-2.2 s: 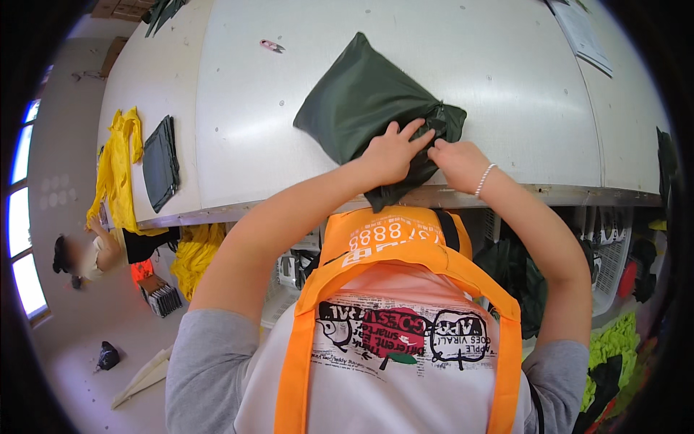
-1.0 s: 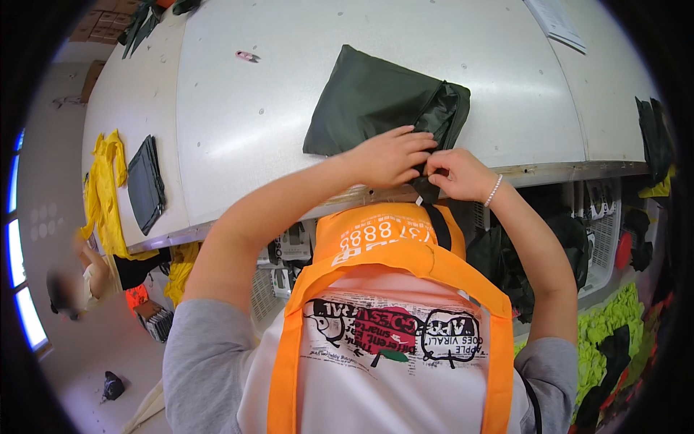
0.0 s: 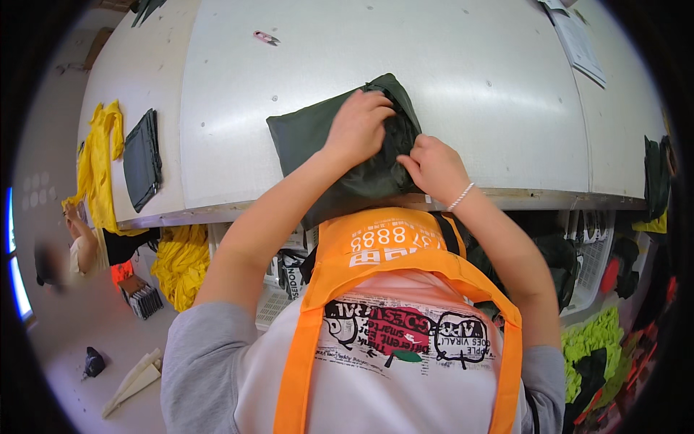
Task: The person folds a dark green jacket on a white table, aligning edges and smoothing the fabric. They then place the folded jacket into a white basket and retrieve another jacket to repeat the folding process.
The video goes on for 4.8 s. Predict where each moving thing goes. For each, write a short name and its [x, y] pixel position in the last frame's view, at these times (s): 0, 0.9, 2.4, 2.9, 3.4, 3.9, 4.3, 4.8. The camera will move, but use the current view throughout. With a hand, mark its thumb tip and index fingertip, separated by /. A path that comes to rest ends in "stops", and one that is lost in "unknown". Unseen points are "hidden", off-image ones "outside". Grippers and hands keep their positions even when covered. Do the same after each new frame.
dark green packed pouch with printed label: [347, 152] [338, 153] [349, 147] [351, 143] [355, 140] [332, 143] [340, 152] [268, 306]
left hand: [387, 128]/[394, 113] [363, 126]/[351, 92] [382, 106]/[349, 93] [377, 94]/[346, 93] [378, 93]/[347, 90] [413, 142]/[381, 116] [315, 193]/[276, 183] [275, 328]/[266, 336]
right hand: [409, 159]/[415, 155] [368, 114]/[367, 106] [409, 171]/[424, 141] [404, 152]/[399, 143] [415, 186]/[413, 185] [457, 143]/[423, 156] [407, 128]/[410, 133] [277, 290]/[269, 266]

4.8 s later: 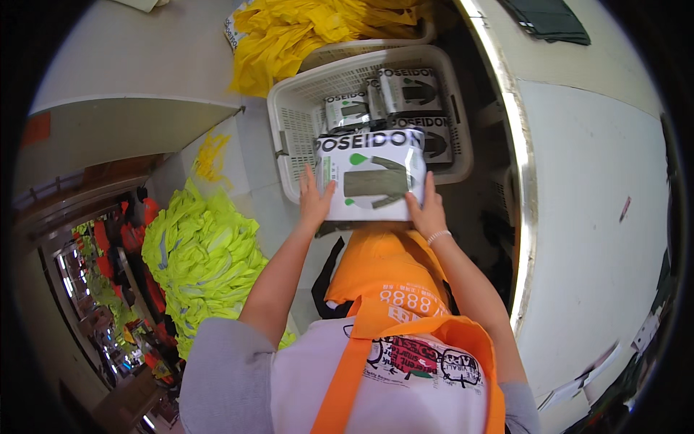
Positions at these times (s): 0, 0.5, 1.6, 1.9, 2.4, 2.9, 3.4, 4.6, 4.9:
dark green packed pouch with printed label: [370, 177] [357, 161] hidden hidden hidden hidden hidden hidden hidden
dark green rain jacket: hidden hidden [402, 363] [402, 367] [399, 411] outside [421, 399] [492, 425] [499, 381]
left hand: [331, 184]/[307, 167] [350, 186]/[342, 169] [493, 370]/[513, 365] [494, 366]/[513, 364] [422, 390]/[413, 375] outside [408, 421]/[422, 423] [498, 401]/[521, 391] [500, 394]/[521, 383]
right hand: [409, 200]/[431, 179] [429, 268]/[433, 268] [434, 352]/[429, 354] [418, 354]/[417, 351] [377, 427]/[387, 421] outside [454, 432]/[454, 429] outside [454, 423]/[474, 425]

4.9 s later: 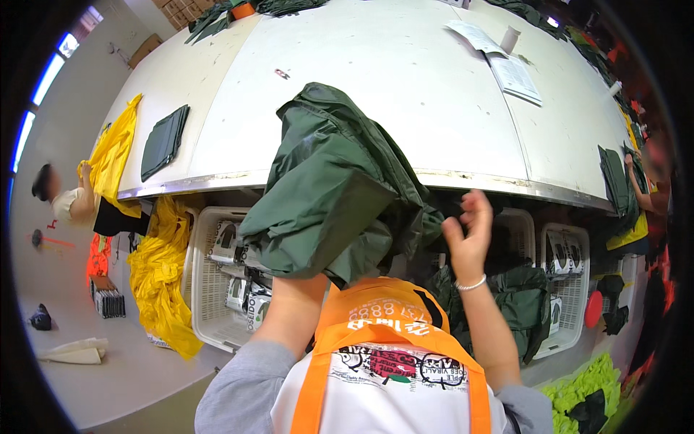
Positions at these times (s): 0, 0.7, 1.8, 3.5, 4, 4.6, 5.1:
dark green rain jacket: [331, 184] [433, 250] [483, 327] [350, 88] [363, 152] [357, 113] [357, 113]
pink thread snips: [282, 74] [282, 74] [282, 74] hidden [279, 70] [377, 37] [500, 109]
left hand: [353, 176]/[353, 151] [312, 238]/[314, 214] [349, 247]/[354, 233] [256, 34]/[250, 27] [285, 76]/[277, 86] [372, 46]/[374, 43] [283, 115]/[285, 107]
right hand: [426, 233]/[448, 197] [630, 202]/[627, 187] [560, 286]/[563, 285] [440, 17]/[451, 26] [420, 77]/[429, 81] [389, 47]/[390, 30] [498, 111]/[504, 114]

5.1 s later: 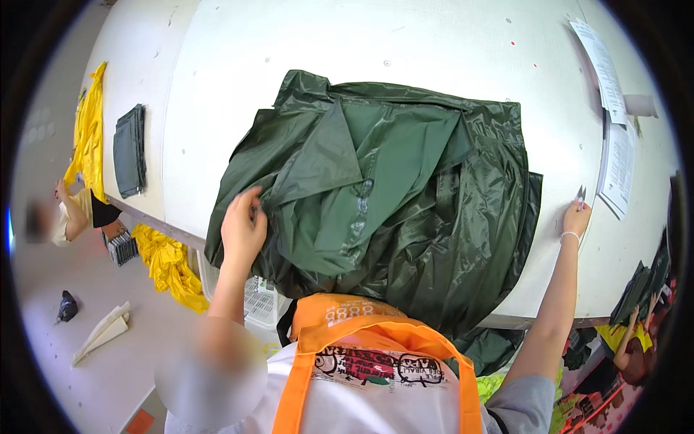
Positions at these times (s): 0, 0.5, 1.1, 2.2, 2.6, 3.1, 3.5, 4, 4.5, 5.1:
dark green rain jacket: [380, 201] [380, 201] [387, 199] [383, 202] [372, 210] [360, 202] [346, 222] [342, 230] [359, 233] [369, 202]
pink thread snips: [580, 199] [542, 139] [497, 160] [496, 152] [581, 178] [582, 196] stops
left hand: [258, 211]/[259, 190] [457, 160]/[472, 174] [473, 153]/[472, 155] [479, 160]/[482, 155] [283, 202]/[265, 182] [249, 168]/[271, 159] [260, 193]/[274, 198] [346, 236]/[347, 208] [370, 281]/[378, 267] [264, 126]/[254, 128]
right hand: [575, 197]/[580, 200] [542, 139]/[537, 143] [494, 169]/[502, 159] [500, 158]/[506, 150] [579, 178]/[584, 180] [378, 232]/[369, 234] [389, 191]/[372, 187] [458, 206]/[467, 190] [380, 257]/[393, 267] [524, 187]/[531, 191]

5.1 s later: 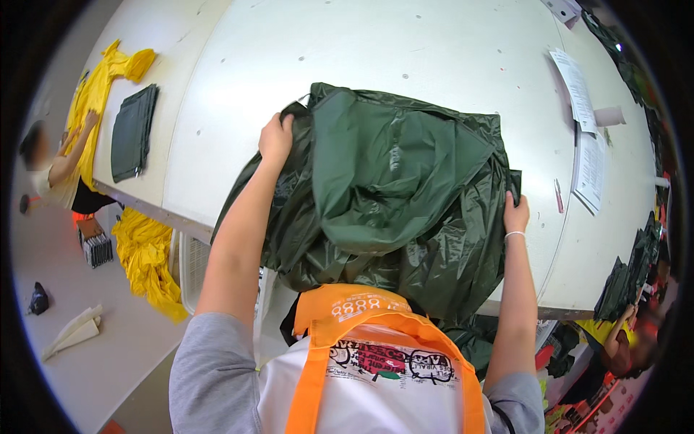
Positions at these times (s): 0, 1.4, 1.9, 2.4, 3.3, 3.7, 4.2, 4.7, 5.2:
dark green rain jacket: [380, 195] [370, 192] [377, 197] [378, 193] [372, 188] [370, 190] [366, 185] [378, 187] [382, 191]
left hand: [292, 115]/[279, 117] [401, 200]/[420, 214] [349, 158]/[328, 125] [330, 149]/[328, 136] [333, 142]/[327, 111] [366, 157]/[349, 113] [298, 132]/[279, 119] [364, 148]/[373, 118] [383, 174]/[401, 159]
right hand: [511, 192]/[517, 197] [383, 238]/[385, 240] [468, 217]/[472, 194] [476, 184]/[478, 185] [365, 247]/[358, 218] [392, 177]/[399, 147] [459, 186]/[485, 170] [426, 178]/[424, 148] [389, 248]/[395, 198]

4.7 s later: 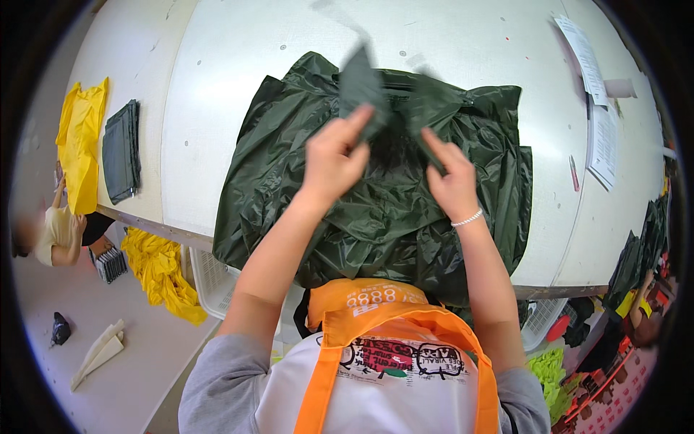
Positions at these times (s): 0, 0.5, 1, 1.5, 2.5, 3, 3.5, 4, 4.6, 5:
dark green rain jacket: [380, 184] [385, 185] [385, 184] [385, 184] [396, 179] [409, 178] [399, 173] [396, 172] [394, 171] [387, 175]
pink thread snips: [574, 174] [574, 174] [574, 174] [574, 174] [574, 174] [574, 174] [544, 140] [438, 108] [486, 111] [565, 184]
left hand: [359, 143]/[365, 109] [385, 165]/[402, 147] [380, 165]/[405, 147] [393, 163]/[403, 141] [412, 99]/[405, 89] [405, 105]/[396, 99] [409, 107]/[404, 102] [412, 110]/[410, 105] [407, 106]/[404, 77] [399, 171]/[408, 140]
right hand: [431, 167]/[426, 135] [398, 246]/[399, 193] [426, 183]/[417, 174] [433, 101]/[434, 97] [414, 91]/[415, 92] [537, 112]/[542, 108] [536, 135]/[535, 130] [429, 116]/[430, 114] [480, 112]/[482, 110] [540, 158]/[550, 147]

